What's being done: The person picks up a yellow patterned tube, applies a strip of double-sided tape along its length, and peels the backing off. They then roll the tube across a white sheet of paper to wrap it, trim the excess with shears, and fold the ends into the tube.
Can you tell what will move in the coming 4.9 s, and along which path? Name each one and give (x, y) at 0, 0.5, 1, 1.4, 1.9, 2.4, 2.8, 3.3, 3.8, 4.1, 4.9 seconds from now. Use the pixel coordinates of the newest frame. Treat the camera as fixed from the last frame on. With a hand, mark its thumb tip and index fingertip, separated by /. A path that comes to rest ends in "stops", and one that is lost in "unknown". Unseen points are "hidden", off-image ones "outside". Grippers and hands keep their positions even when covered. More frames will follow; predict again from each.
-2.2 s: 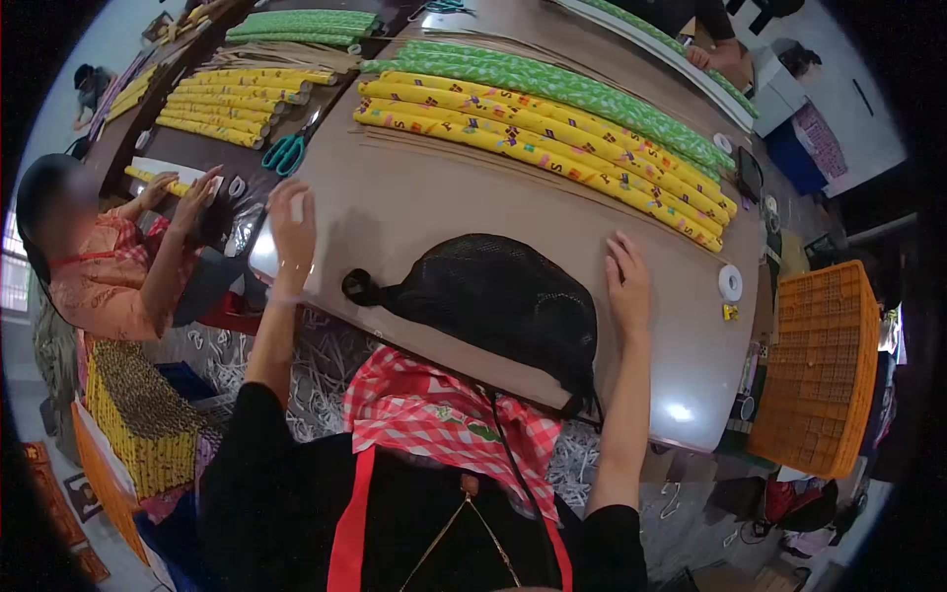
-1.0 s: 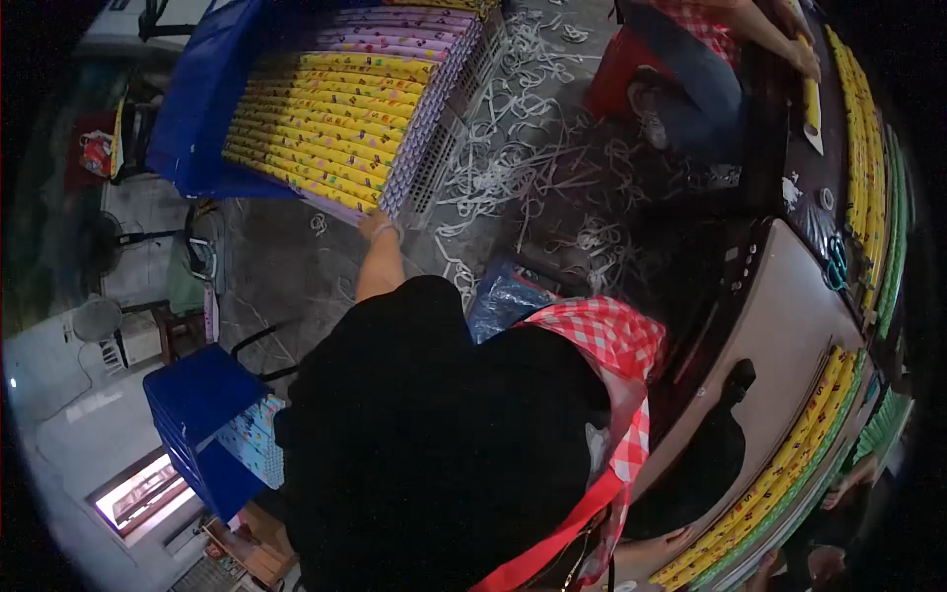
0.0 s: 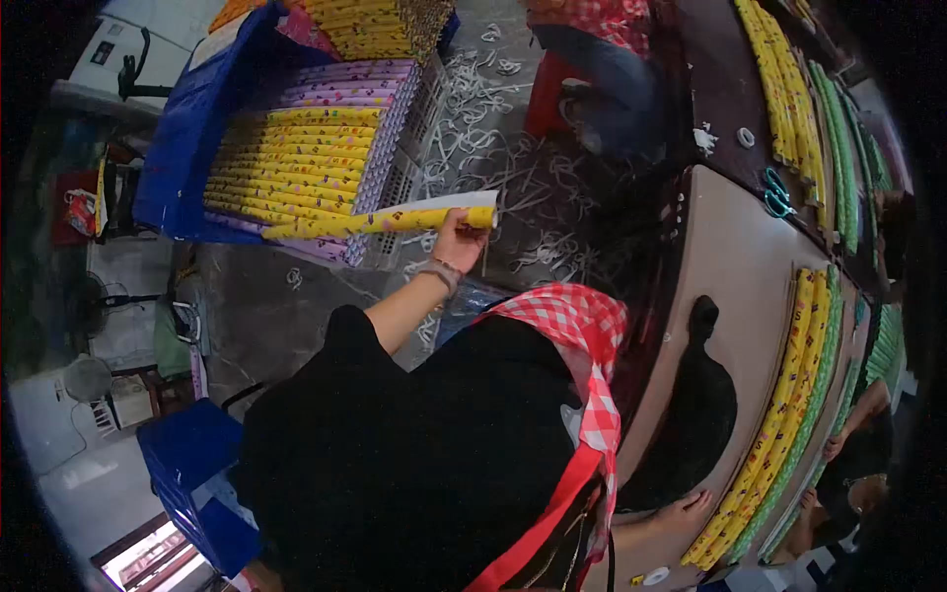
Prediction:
yellow patterned paper tube with white flap: (363, 223) (695, 347) (824, 384) (791, 414) (796, 457) (754, 438) (721, 513) (734, 547) (732, 496) (734, 496) (746, 464)
left hand: (461, 210)/(466, 207) (706, 272)/(726, 273) (722, 480)/(740, 460) (634, 548)/(656, 543) (701, 519)/(709, 530) (742, 362)/(744, 356) (747, 354)/(750, 344) (781, 367)/(790, 374) (744, 357)/(753, 357) (745, 362)/(755, 361) (737, 361)/(749, 363)
right hand: (682, 483)/(690, 479) (698, 501)/(707, 497) (729, 520)/(750, 516) (721, 444)/(749, 448) (717, 512)/(744, 512) (685, 493)/(710, 490) (697, 496)/(708, 499) (726, 521)/(727, 523) (701, 488)/(716, 487) (701, 487)/(708, 487) (691, 488)/(699, 488)

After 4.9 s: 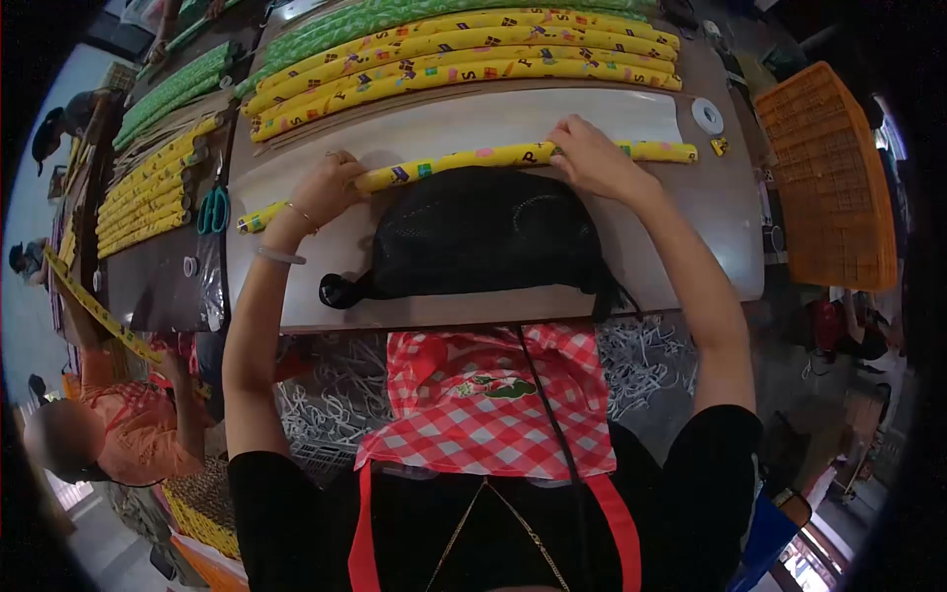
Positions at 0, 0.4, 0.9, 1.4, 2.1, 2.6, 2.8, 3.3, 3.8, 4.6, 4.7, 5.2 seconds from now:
yellow patterned paper tube with white flap: (451, 163) (463, 165) (469, 166) (458, 163) (482, 163) (501, 173) (503, 169) (511, 164) (504, 176) (504, 174) (500, 176) (474, 166)
white double-sided tape roll: (707, 115) (707, 115) (707, 115) (707, 115) (707, 115) (707, 115) (707, 115) (707, 115) (707, 115) (704, 114) (703, 114) (637, 89)
left hand: (365, 197)/(363, 175) (366, 201)/(366, 166) (360, 195)/(358, 173) (350, 191)/(358, 171) (351, 179)/(350, 170) (383, 195)/(387, 174) (380, 200)/(393, 172) (389, 196)/(388, 181) stops
right hand: (557, 161)/(555, 143) (560, 167)/(563, 144) (561, 167)/(566, 149) (631, 171)/(644, 146) (651, 173)/(649, 156) (671, 184)/(669, 168) (670, 185)/(668, 166) (659, 188)/(655, 164) (665, 192)/(661, 170) (716, 133)/(711, 117) (713, 135)/(709, 117) (662, 76)/(632, 75)

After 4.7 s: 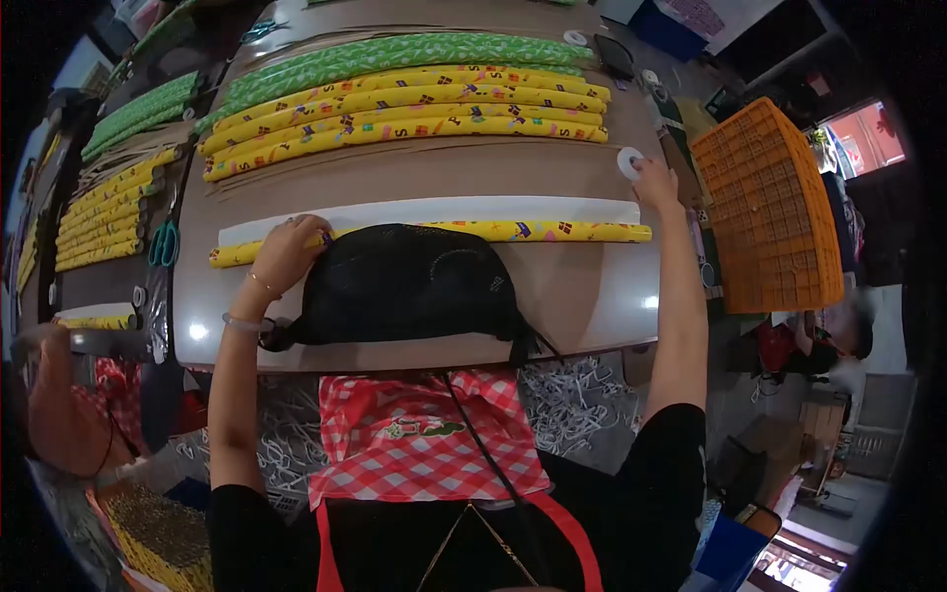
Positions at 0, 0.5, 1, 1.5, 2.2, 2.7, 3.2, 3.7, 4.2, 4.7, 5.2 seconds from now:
yellow patterned paper tube with white flap: (429, 229) (405, 219) (415, 215) (420, 223) stops
white double-sided tape roll: (630, 163) (557, 144) (330, 184) (314, 215) (298, 211) (316, 279) (344, 286) (351, 289) (351, 291) (353, 291) (360, 283)
left hand: (318, 248)/(321, 232) (321, 249)/(323, 228) (325, 250)/(327, 234) (290, 236)/(289, 225) (280, 234)/(264, 217) (316, 319)/(268, 247) (358, 324)/(312, 248) (376, 320)/(323, 248) (378, 321)/(319, 253) (380, 324)/(319, 250) (368, 327)/(309, 249)
right hand: (638, 182)/(636, 165) (581, 130)/(553, 130) (331, 160)/(320, 175) (317, 209)/(321, 219) (309, 232)/(299, 210) (349, 315)/(315, 289) (369, 325)/(341, 283) (388, 321)/(360, 289) (395, 320)/(377, 298) (395, 319)/(387, 298) (382, 330)/(373, 289)

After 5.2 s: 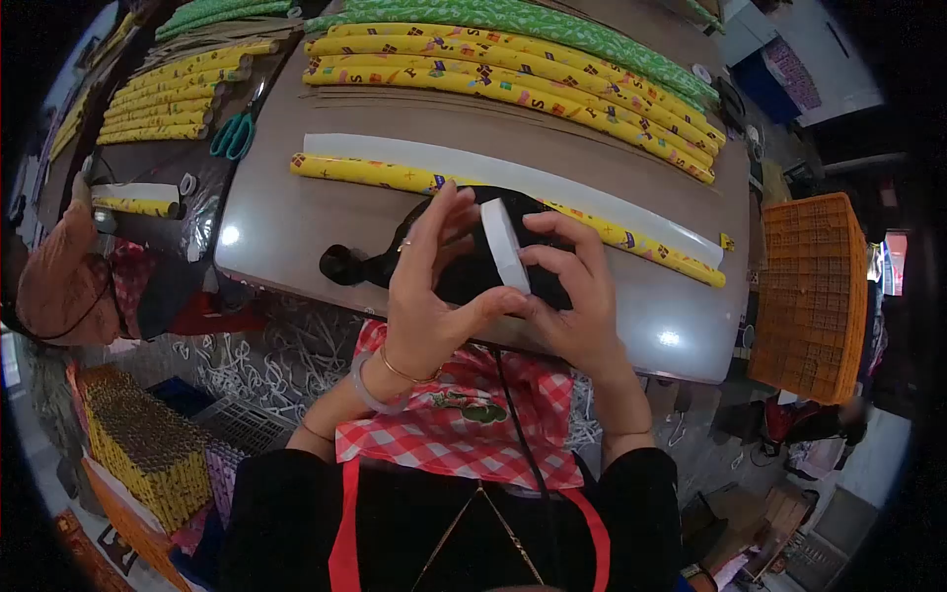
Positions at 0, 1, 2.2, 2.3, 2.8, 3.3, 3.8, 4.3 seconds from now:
white double-sided tape roll: (505, 247) (492, 364) (529, 200) (520, 184) (452, 139) (420, 145) hidden hidden
left hand: (517, 300)/(460, 192) (474, 325)/(488, 311) (278, 199)/(284, 189) (281, 182)/(287, 176) (301, 136)/(301, 137) (308, 139)/(307, 140) stops
right hand: (508, 302)/(523, 260) (484, 404)/(450, 346) (495, 197)/(503, 200) (485, 183)/(485, 182) (430, 140)/(427, 151) (423, 144)/(394, 139) stops

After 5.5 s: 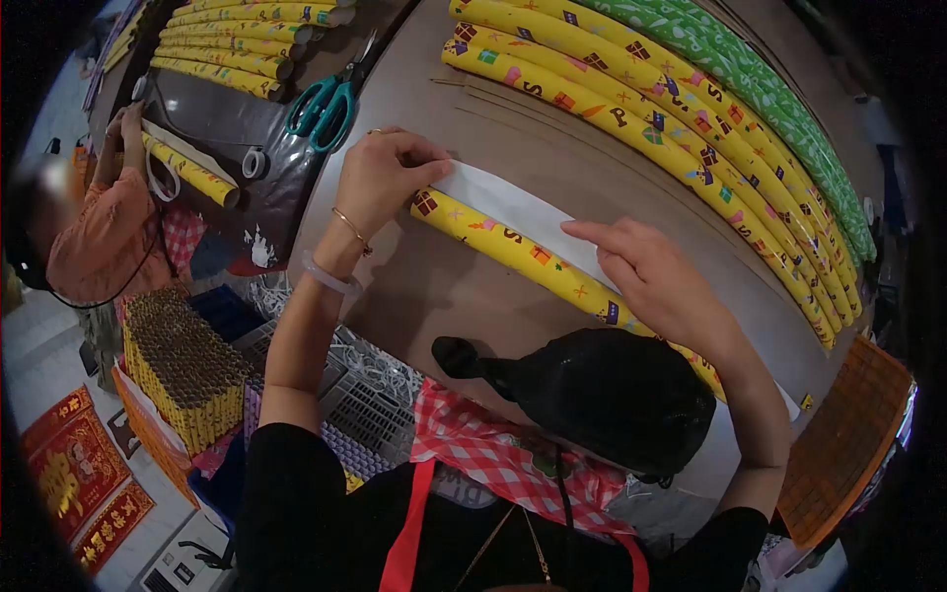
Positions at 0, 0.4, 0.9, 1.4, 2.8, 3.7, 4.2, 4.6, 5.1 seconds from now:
white double-sided tape roll: hidden hidden hidden hidden hidden hidden (608, 262) (659, 297) (734, 359)
left hand: (444, 169)/(435, 157) (448, 168)/(428, 150) (447, 165)/(430, 152) (446, 165)/(428, 151) (499, 183)/(486, 164) (545, 208)/(529, 191) (549, 205)/(545, 197) stops
right hand: (612, 253)/(583, 232) (611, 250)/(581, 233) (611, 250)/(583, 231) (606, 245)/(581, 230) (605, 246)/(578, 229) (601, 248)/(571, 229) (603, 284)/(576, 226) (648, 308)/(652, 260) (714, 367)/(739, 352)

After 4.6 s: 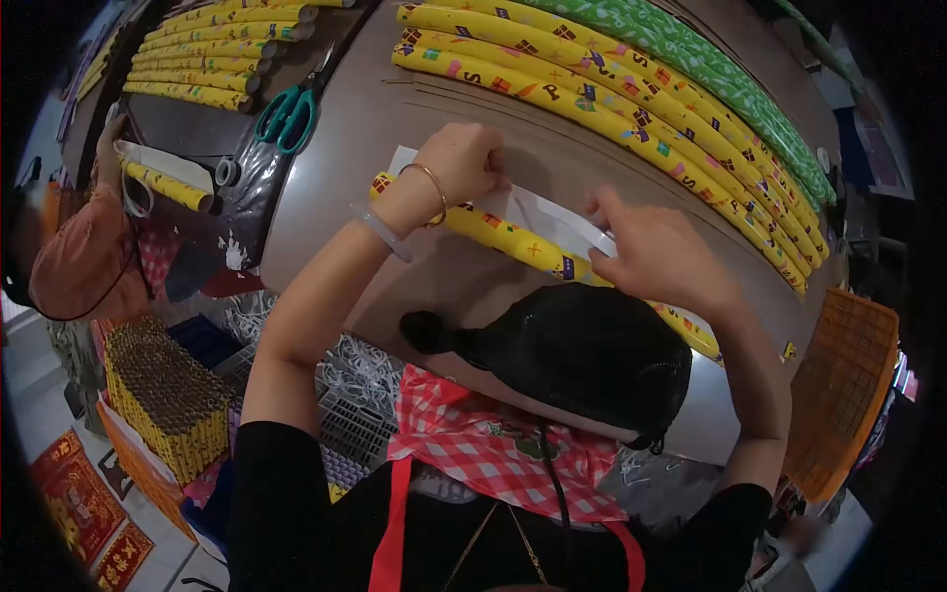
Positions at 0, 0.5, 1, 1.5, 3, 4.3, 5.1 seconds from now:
white double-sided tape roll: (610, 244) (697, 294) (709, 298) (690, 284) (678, 278) (662, 278) hidden
left hand: (500, 183)/(491, 168) (498, 183)/(490, 171) (500, 182)/(489, 173) (499, 183)/(488, 174) (500, 181)/(486, 174) (526, 189)/(508, 176) (589, 211)/(576, 195)
right hand: (600, 254)/(597, 212) (678, 304)/(701, 287) (692, 295)/(706, 298) (681, 284)/(700, 282) (674, 273)/(691, 274) (669, 272)/(680, 265) (666, 271)/(679, 259)

